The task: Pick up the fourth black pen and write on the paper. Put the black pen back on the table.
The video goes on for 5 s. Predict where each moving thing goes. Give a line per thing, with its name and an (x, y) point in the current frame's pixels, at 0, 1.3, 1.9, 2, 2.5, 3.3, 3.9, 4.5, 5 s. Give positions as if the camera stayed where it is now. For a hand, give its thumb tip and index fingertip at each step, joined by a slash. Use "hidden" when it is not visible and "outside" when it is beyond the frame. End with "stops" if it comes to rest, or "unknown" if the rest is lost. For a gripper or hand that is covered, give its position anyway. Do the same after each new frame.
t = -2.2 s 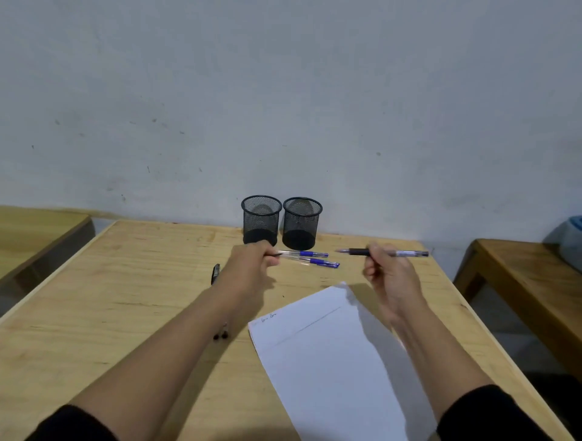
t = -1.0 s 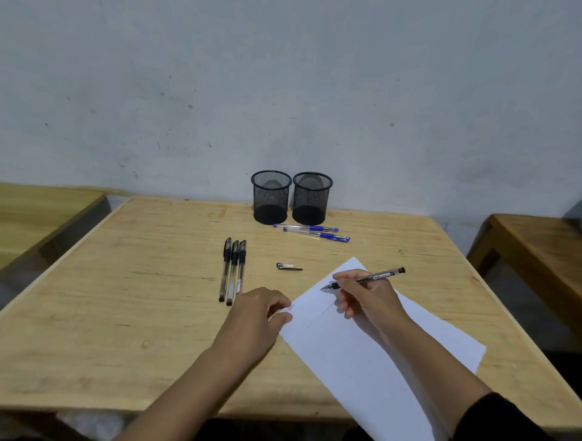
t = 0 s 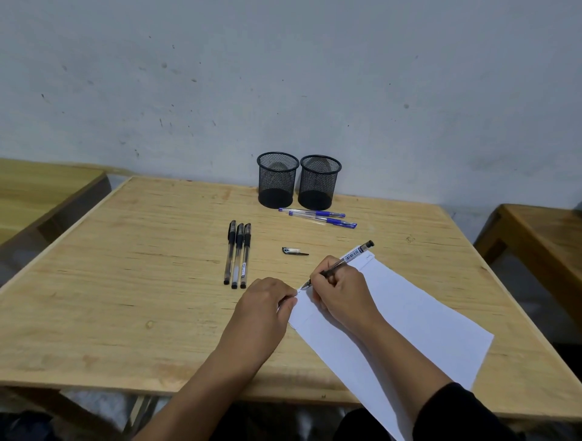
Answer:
black gel pen: (337, 266) (367, 245) (348, 232) (346, 230) (339, 225) (342, 234) (483, 272) outside outside
clear pen cap with black clip: (295, 251) (297, 251) (302, 238) (308, 235) (304, 229) hidden hidden hidden hidden
left hand: (294, 292)/(298, 283) (294, 247)/(293, 237) (298, 235)/(301, 234) (302, 235)/(307, 235) (294, 227)/(303, 227) (298, 206)/(289, 193) (419, 232)/(399, 228) (553, 398)/(529, 369) (558, 407)/(530, 383)
right hand: (317, 277)/(314, 285) (343, 241)/(338, 247) (334, 228)/(330, 241) (333, 227)/(330, 237) (335, 224)/(336, 221) (335, 216)/(336, 212) (486, 250)/(490, 254) outside outside

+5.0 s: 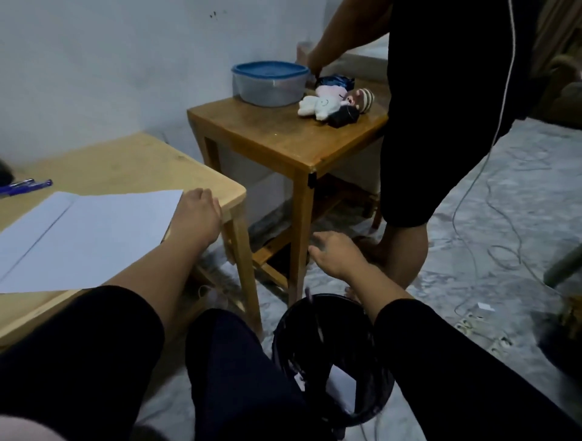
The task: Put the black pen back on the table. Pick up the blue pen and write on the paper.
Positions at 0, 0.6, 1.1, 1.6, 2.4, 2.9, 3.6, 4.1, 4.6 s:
blue gel pen: (16, 191) (16, 191) (16, 191) (13, 195) outside outside (43, 124) (40, 165) (46, 183)
left hand: (214, 198)/(208, 199) (148, 141)/(142, 151) outside (4, 190)/(8, 184) outside outside outside outside outside
right hand: (308, 244)/(315, 231) (199, 140)/(207, 128) (31, 155)/(44, 146) (41, 181)/(46, 177) outside outside (7, 128)/(4, 132) (10, 172)/(0, 174) (5, 202)/outside

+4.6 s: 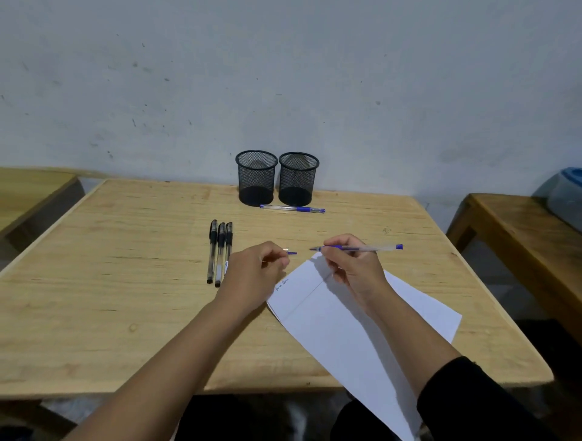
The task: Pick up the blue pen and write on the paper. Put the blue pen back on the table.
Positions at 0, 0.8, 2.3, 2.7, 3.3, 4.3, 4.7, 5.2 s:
blue gel pen: (356, 248) (315, 256) (318, 257) (342, 241) (342, 229) (302, 238) (294, 236) (289, 241)
clear pen cap with blue clip: (288, 252) (288, 252) (288, 252) (283, 251) (292, 241) (275, 211) hidden hidden
left hand: (285, 258)/(287, 259) (282, 288)/(280, 279) (282, 288)/(280, 279) (280, 246)/(278, 234) (287, 239)/(288, 235) (275, 206)/(285, 202) (273, 233)/(270, 219) (273, 246)/(269, 231)
right hand: (324, 249)/(324, 246) (294, 270)/(294, 279) (297, 267)/(298, 276) (315, 246)/(312, 252) (325, 230)/(324, 233) (311, 250)/(308, 246) (296, 242)/(295, 240) (292, 244)/(293, 244)

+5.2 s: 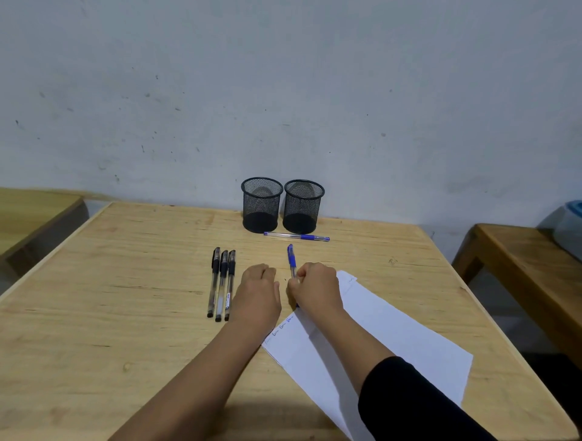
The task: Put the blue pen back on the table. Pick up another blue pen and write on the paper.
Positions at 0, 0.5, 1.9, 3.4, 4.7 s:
blue gel pen: (296, 236) (296, 236) (320, 201) (401, 239) (340, 292)
clear pen cap with blue clip: hidden hidden (344, 180) (252, 228) (274, 283)
left hand: (276, 277)/(272, 261) (275, 244)/(274, 226) (294, 218)/(301, 220) (255, 221)/(259, 224) (285, 320)/(291, 311)
right hand: (296, 276)/(297, 275) (314, 242)/(317, 233) (321, 208)/(321, 206) (372, 232)/(376, 239) (313, 300)/(311, 306)

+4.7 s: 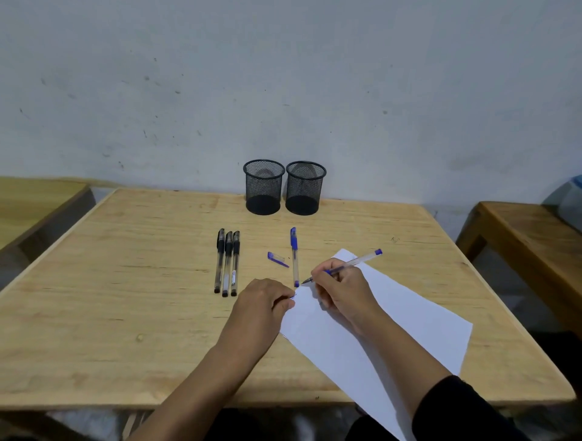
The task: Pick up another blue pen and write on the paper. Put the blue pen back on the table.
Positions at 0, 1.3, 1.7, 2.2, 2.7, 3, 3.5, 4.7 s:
blue gel pen: (342, 266) (334, 266) (336, 266) (358, 250) (361, 243) (348, 229) (351, 218) (306, 241)
clear pen cap with blue clip: (277, 259) (277, 259) (277, 259) (280, 263) (281, 259) (287, 235) (296, 224) (282, 208)
left hand: (289, 294)/(295, 286) (289, 294)/(294, 286) (289, 294)/(294, 286) (277, 259)/(283, 252) (273, 252)/(275, 251) (275, 226)/(280, 227) (285, 215)/(289, 216) (276, 200)/(289, 195)
right hand: (315, 275)/(314, 281) (313, 275)/(313, 285) (315, 274)/(314, 283) (328, 250)/(326, 248) (340, 239)/(335, 242) (327, 228)/(324, 229) (329, 216)/(327, 219) (314, 257)/(311, 254)

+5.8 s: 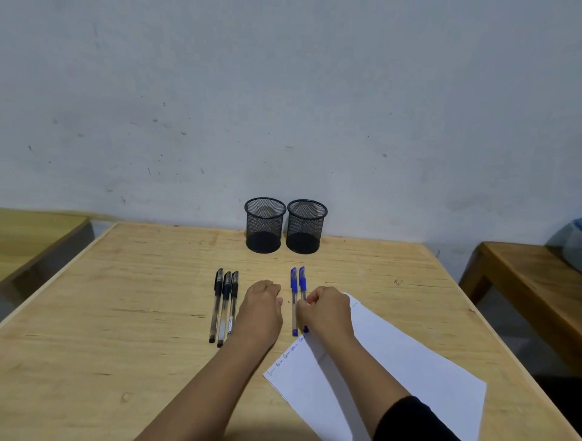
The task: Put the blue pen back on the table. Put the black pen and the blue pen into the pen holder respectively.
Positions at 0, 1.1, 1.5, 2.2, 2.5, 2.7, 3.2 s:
blue gel pen: (294, 301) (288, 285) (288, 285) (295, 290) (300, 232) (302, 188) (294, 183)
blue gel pen: (304, 298) (293, 283) (293, 284) (299, 288) (304, 231) (307, 188) (298, 184)
bunch of three black pens: (224, 306) (241, 281) (245, 282) (241, 274) (256, 204) (264, 155) (257, 157)
left hand: (278, 290)/(277, 274) (245, 281)/(238, 254) (249, 282)/(245, 254) (248, 277)/(245, 250) (266, 210)/(258, 187) (271, 162)/(263, 141) (262, 160)/(249, 143)
right hand: (304, 300)/(304, 305) (286, 282)/(291, 271) (282, 285)/(290, 267) (290, 269)/(294, 257) (295, 214)/(299, 201) (299, 172)/(303, 161) (291, 179)/(294, 165)

